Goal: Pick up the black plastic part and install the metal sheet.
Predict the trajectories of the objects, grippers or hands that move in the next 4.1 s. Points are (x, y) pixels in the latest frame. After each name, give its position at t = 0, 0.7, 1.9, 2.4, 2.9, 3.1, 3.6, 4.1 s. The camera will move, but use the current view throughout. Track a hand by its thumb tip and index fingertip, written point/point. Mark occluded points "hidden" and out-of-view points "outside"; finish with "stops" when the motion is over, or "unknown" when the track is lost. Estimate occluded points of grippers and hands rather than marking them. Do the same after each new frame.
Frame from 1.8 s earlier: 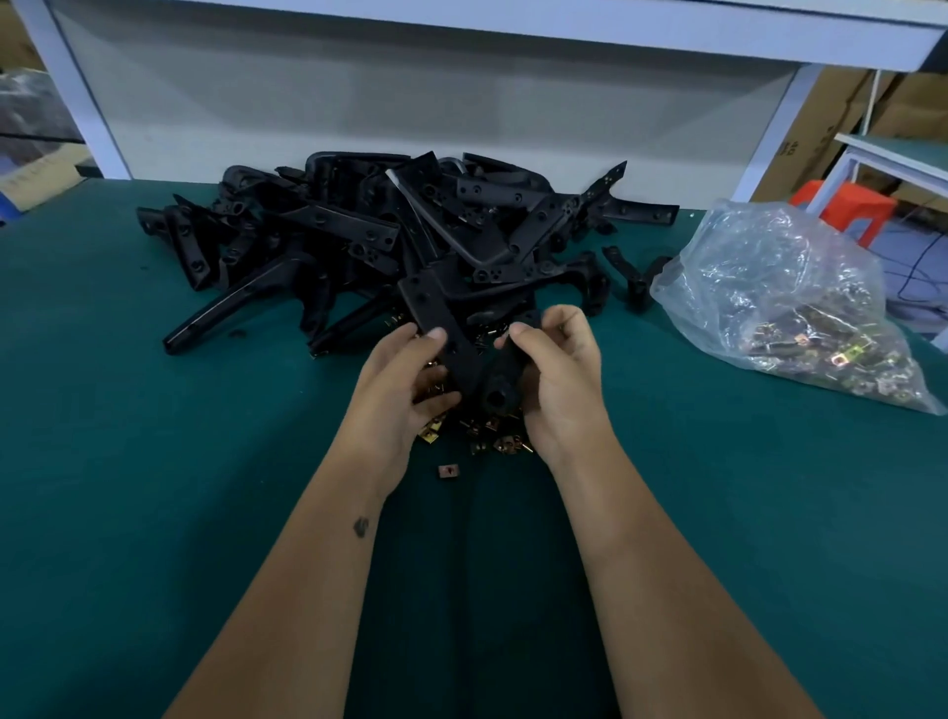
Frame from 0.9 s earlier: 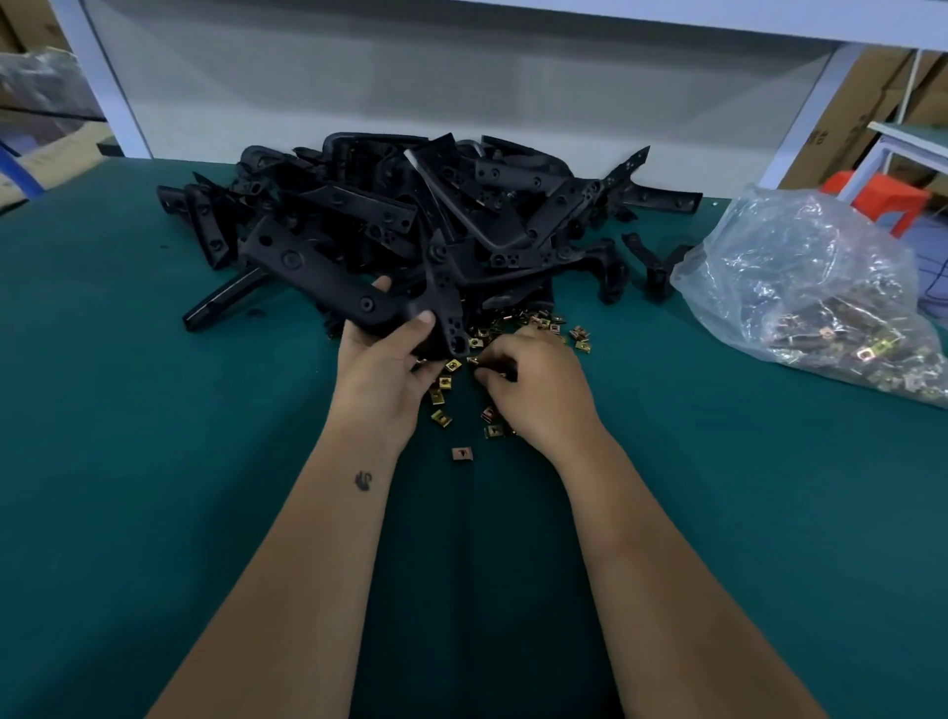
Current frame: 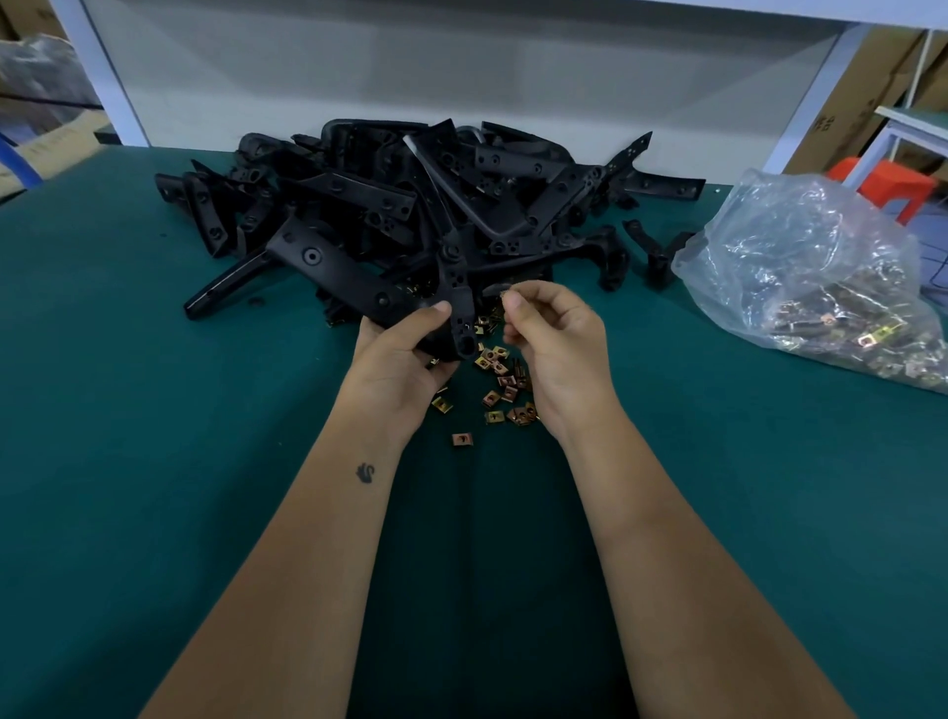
black angled plastic part: (382, 295) (403, 275) (413, 279) stops
small brass metal clip: (505, 295) (478, 302) (499, 290) (492, 293) (500, 291) (498, 294) (501, 291) (506, 294)
left hand: (450, 308)/(421, 297) (455, 320)/(473, 294) (460, 312)/(455, 276) (475, 321)/(470, 281) (477, 320)/(473, 281) (477, 321)/(472, 282) (480, 322)/(474, 281) (486, 325)/(479, 284)
right hand: (504, 300)/(507, 295) (485, 312)/(480, 301) (504, 301)/(501, 288) (500, 303)/(496, 291) (509, 299)/(503, 291) (505, 304)/(503, 291) (510, 292)/(501, 297) (517, 289)/(509, 303)

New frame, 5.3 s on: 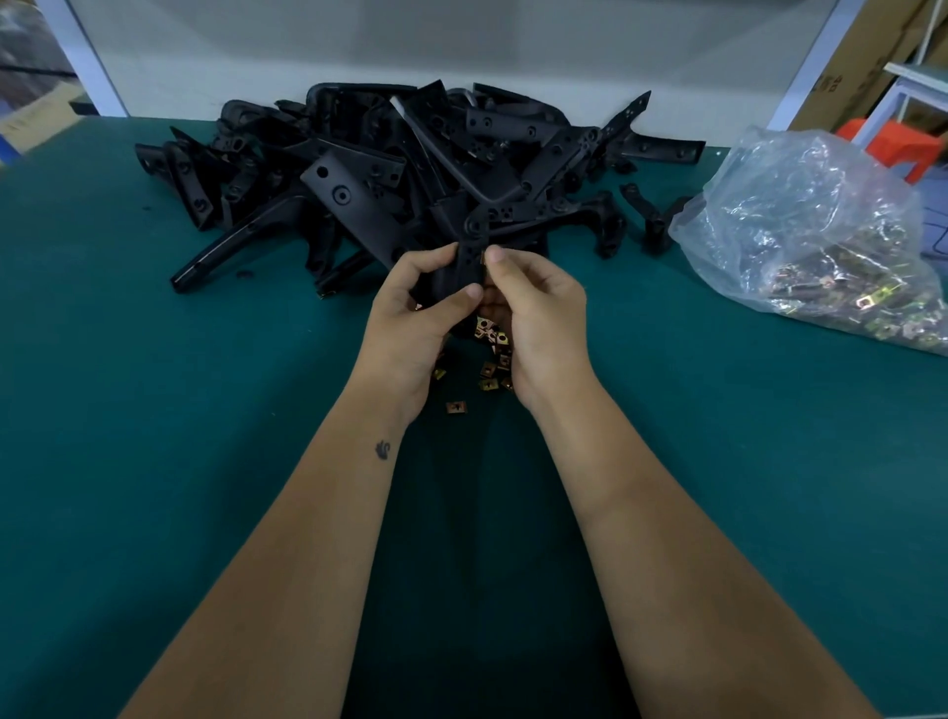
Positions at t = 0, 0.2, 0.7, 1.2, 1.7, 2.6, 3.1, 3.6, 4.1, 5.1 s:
black angled plastic part: (398, 242) (400, 244) (403, 246) (368, 240) (356, 256) (389, 246) (394, 235) (396, 235) (392, 237) (368, 260)
small brass metal clip: (489, 258) (493, 260) (486, 261) (446, 236) (414, 225) (460, 227) (469, 220) (471, 221) (466, 220) (444, 216)
left hand: (479, 294)/(467, 256) (484, 297)/(471, 260) (488, 298)/(478, 263) (450, 271)/(437, 240) (425, 257)/(421, 238) (443, 283)/(442, 235) (454, 287)/(445, 228) (459, 288)/(453, 230) (456, 290)/(452, 232) (470, 293)/(444, 231)
right hand: (488, 257)/(479, 265) (482, 265)/(482, 269) (468, 267)/(467, 275) (500, 261)/(481, 255) (479, 326)/(480, 314) (482, 274)/(475, 255) (486, 262)/(489, 261) (483, 265)/(492, 267) (484, 265)/(490, 264) (461, 273)/(464, 255)

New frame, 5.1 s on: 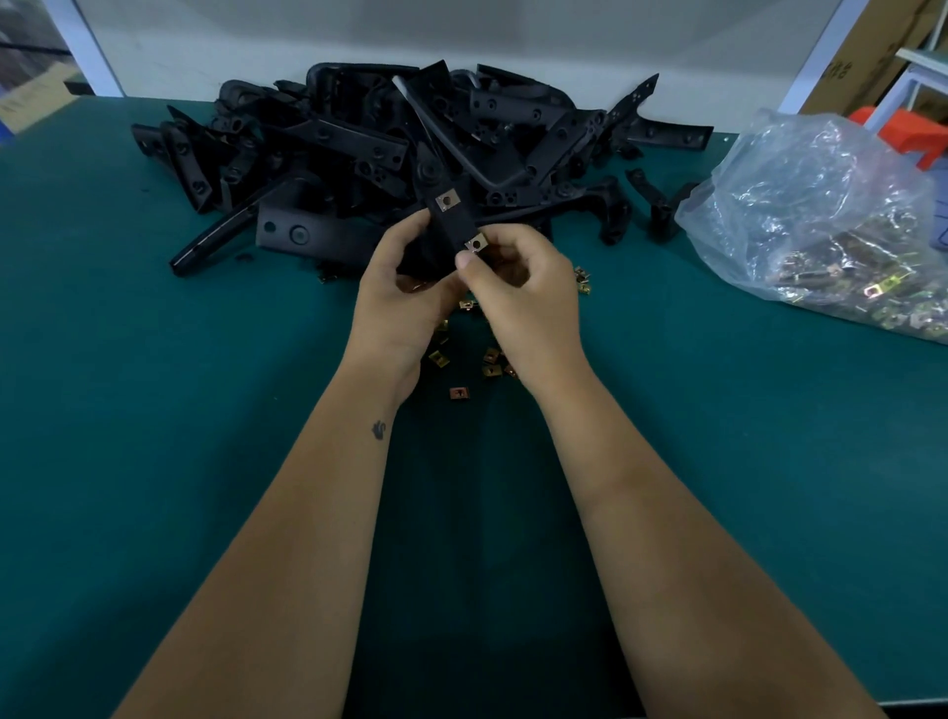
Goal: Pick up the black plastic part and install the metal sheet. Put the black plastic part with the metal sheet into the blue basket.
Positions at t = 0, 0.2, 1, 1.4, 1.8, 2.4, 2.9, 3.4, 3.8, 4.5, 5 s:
black angled plastic part: (370, 243) (374, 238) (389, 236) (423, 251) (476, 266) outside outside outside outside hidden hidden
small brass metal clip: (447, 199) (460, 201) (480, 203) (489, 201) (537, 195) outside outside outside hidden hidden hidden
small brass metal clip: (476, 243) (484, 248) (498, 255) (511, 246) (569, 227) outside outside outside outside hidden hidden
left hand: (473, 278)/(448, 214) (472, 282)/(448, 211) (483, 287)/(465, 216) (412, 243)/(398, 198) (453, 254)/(331, 225) (900, 382)/(744, 303) outside outside outside (477, 265)/(516, 252) (425, 288)/(449, 274)
right hand: (464, 256)/(468, 239) (461, 259)/(460, 255) (466, 247)/(475, 280) (478, 246)/(509, 290) (517, 277)/(522, 270) outside outside outside outside (653, 277)/(640, 289) (489, 247)/(491, 217)

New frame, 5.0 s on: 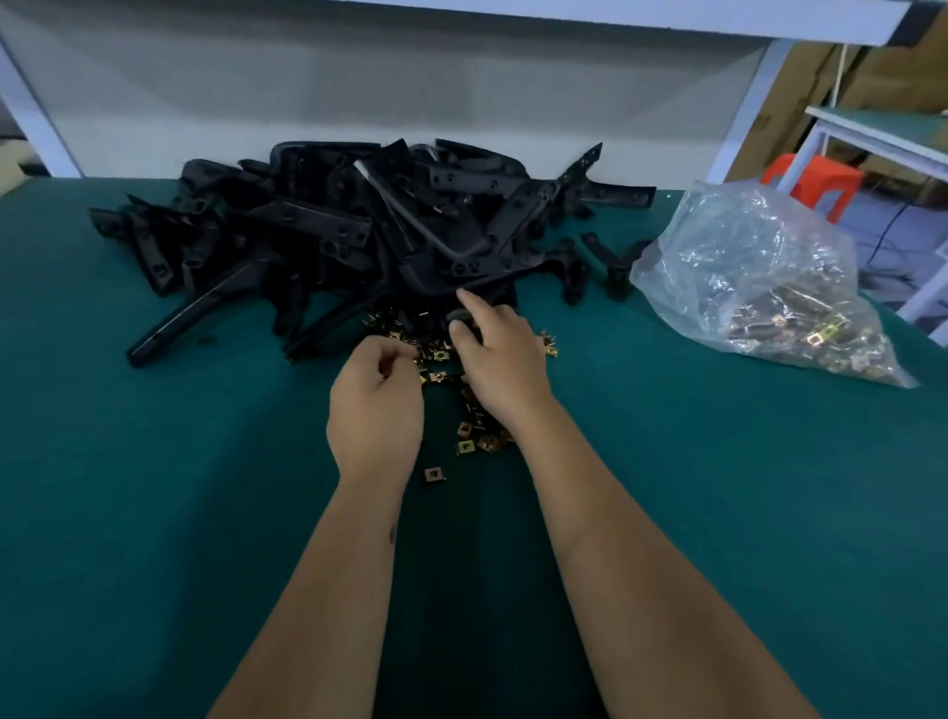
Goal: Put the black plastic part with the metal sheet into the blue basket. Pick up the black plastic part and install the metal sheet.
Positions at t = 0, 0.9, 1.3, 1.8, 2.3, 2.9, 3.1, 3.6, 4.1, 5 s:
black angled plastic part: hidden (508, 251) (572, 215) (470, 333) (376, 320) (346, 324) (346, 329) (363, 333) (364, 334) (370, 329)
small brass metal clip: hidden hidden hidden hidden hidden hidden (492, 380) (470, 332) (455, 338) (458, 334)
left hand: (395, 365)/(417, 351) (452, 351)/(428, 292) (437, 351)/(433, 306) (394, 314)/(478, 354) (403, 350)/(403, 307) (389, 348)/(383, 311) (392, 345)/(382, 306) (425, 344)/(407, 319) (425, 343)/(415, 316) (432, 346)/(417, 318)
right hand: (456, 319)/(456, 288) (558, 315)/(541, 301) (611, 316)/(641, 301) (551, 308)/(552, 286) (541, 370)/(506, 345) (492, 378)/(480, 365) (490, 386)/(490, 377) (471, 336)/(479, 331) (456, 342)/(465, 340) (458, 337)/(466, 338)

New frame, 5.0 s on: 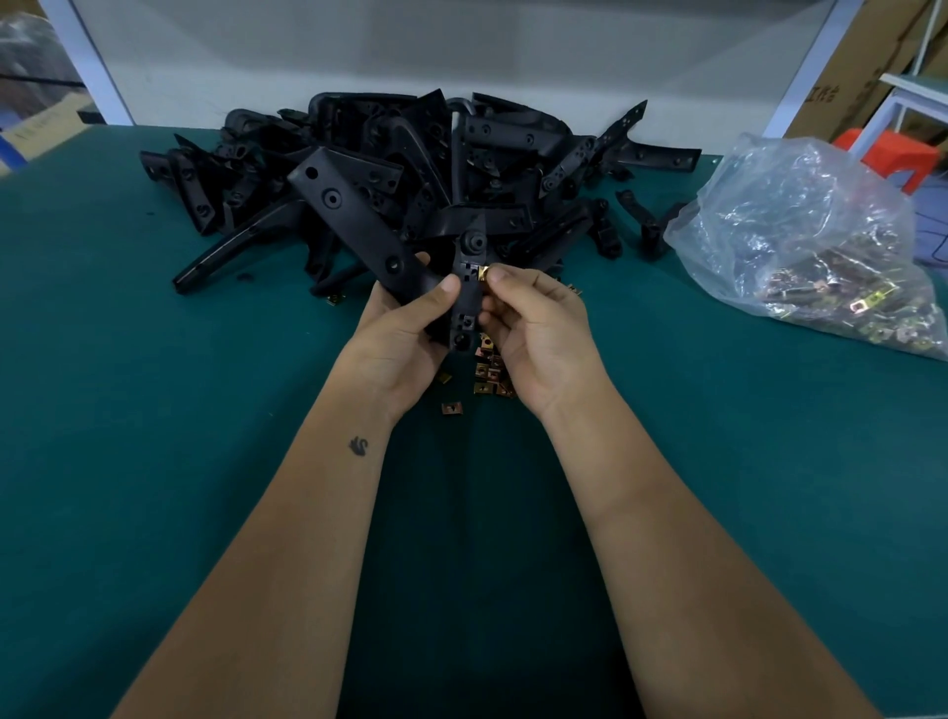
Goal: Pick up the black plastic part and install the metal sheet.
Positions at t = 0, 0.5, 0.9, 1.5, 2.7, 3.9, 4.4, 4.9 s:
black angled plastic part: (397, 267) (400, 271) (397, 270) (411, 269) (373, 275) (372, 274) (367, 273) (356, 274)
small brass metal clip: (483, 273) (480, 273) (477, 265) hidden (447, 268) (445, 264) (436, 256) (419, 247)
small brass metal clip: hidden hidden hidden hidden hidden (465, 298) (459, 290) (446, 295)
left hand: (457, 284)/(444, 261) (461, 286)/(444, 259) (453, 286)/(446, 258) (469, 307)/(454, 262) (427, 292)/(430, 269) (425, 306)/(420, 265) (422, 300)/(428, 267) (412, 291)/(420, 261)
right hand: (483, 277)/(491, 276) (481, 280)/(485, 280) (465, 269)/(467, 270) (472, 263)/(480, 314) (506, 331)/(493, 316) (464, 302)/(457, 293) (462, 299)/(456, 281) (454, 302)/(451, 291)

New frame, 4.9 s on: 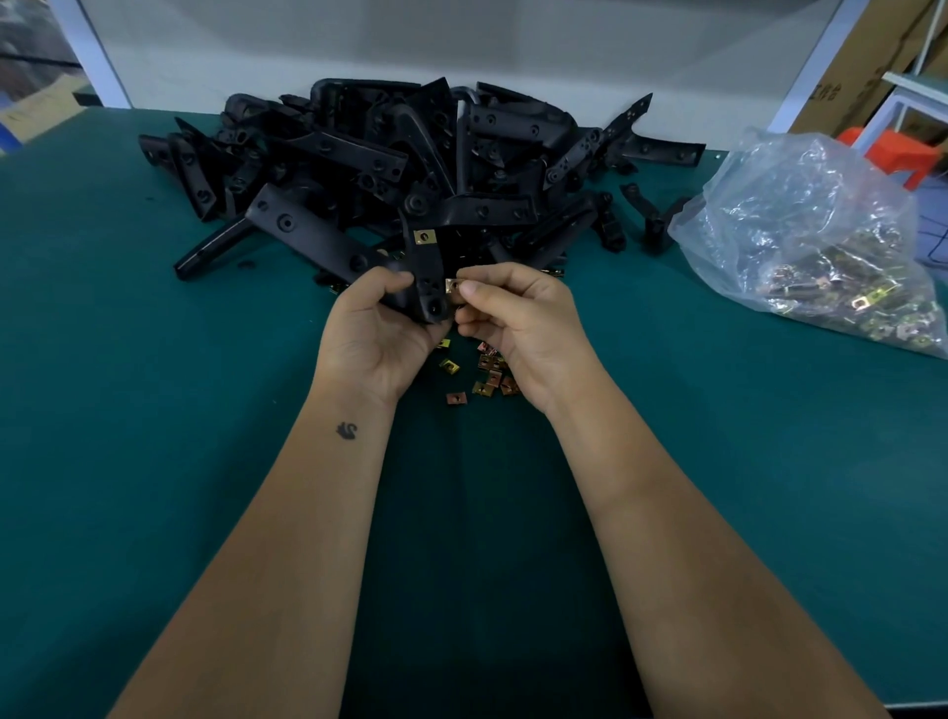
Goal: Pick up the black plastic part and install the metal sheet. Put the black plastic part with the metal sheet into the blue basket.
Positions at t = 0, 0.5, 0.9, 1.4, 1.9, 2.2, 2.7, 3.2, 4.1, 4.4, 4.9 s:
black angled plastic part: (361, 262) (374, 254) (383, 254) (389, 273) (391, 279) (393, 279) (543, 263) outside outside hidden hidden
small brass metal clip: (425, 236) (445, 233) (458, 219) (459, 219) (455, 217) (460, 222) (638, 211) outside outside hidden hidden
small brass metal clip: (452, 285) (464, 282) (487, 263) (487, 259) (486, 258) (487, 265) (663, 272) outside outside hidden hidden
left hand: (418, 281)/(425, 250) (439, 278)/(422, 241) (452, 276)/(432, 255) (453, 278)/(444, 259) (456, 277)/(448, 257) (456, 280)/(449, 262) (565, 258)/(559, 244) outside outside outside (539, 333)/(576, 332)
right hand: (460, 292)/(458, 281) (469, 286)/(467, 275) (454, 274)/(485, 257) (466, 269)/(485, 251) (469, 272)/(483, 256) (469, 272)/(483, 262) (617, 280)/(634, 270) outside outside outside (599, 358)/(588, 350)

